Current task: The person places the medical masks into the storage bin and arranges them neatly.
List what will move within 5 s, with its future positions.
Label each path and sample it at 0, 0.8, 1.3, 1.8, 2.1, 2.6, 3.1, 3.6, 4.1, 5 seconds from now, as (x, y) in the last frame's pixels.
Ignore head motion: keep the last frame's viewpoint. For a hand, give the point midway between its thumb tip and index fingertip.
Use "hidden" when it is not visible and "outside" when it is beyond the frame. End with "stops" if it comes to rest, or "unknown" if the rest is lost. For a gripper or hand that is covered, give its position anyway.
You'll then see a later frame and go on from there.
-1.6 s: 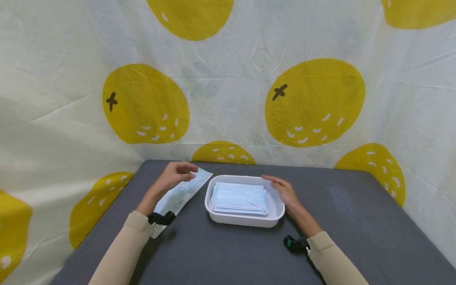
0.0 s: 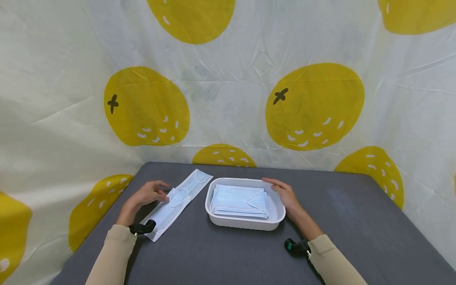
light blue medical mask: (165, 213) (165, 212) (165, 208) (167, 200) (169, 196) (173, 191) (179, 188) (183, 187) (186, 187) (189, 187)
left hand: (172, 195) (170, 201) (173, 197) (176, 189) (177, 185) (180, 179) (184, 177) (189, 176) (191, 177) (195, 177)

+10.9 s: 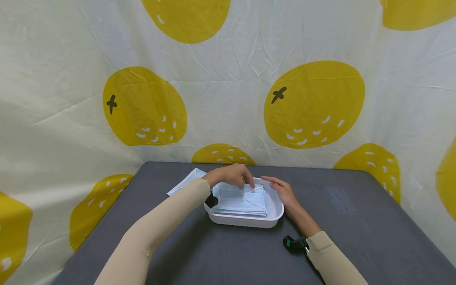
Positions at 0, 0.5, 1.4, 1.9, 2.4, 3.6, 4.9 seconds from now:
light blue medical mask: (189, 182) (189, 182) (189, 182) (189, 182) (189, 182) (179, 193) (178, 189)
left hand: (252, 189) (251, 182) (205, 169) (190, 174) (187, 178) (184, 187) (185, 182)

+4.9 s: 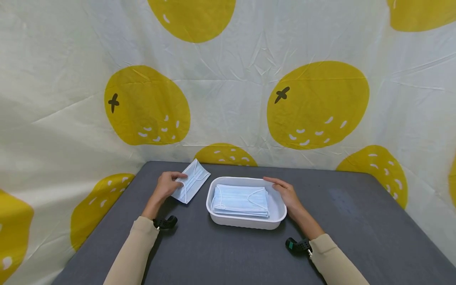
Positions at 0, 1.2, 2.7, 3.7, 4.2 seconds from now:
light blue medical mask: (190, 181) (191, 172) (200, 167) (209, 169) hidden
left hand: (187, 182) (186, 173) (194, 167) (204, 169) unknown

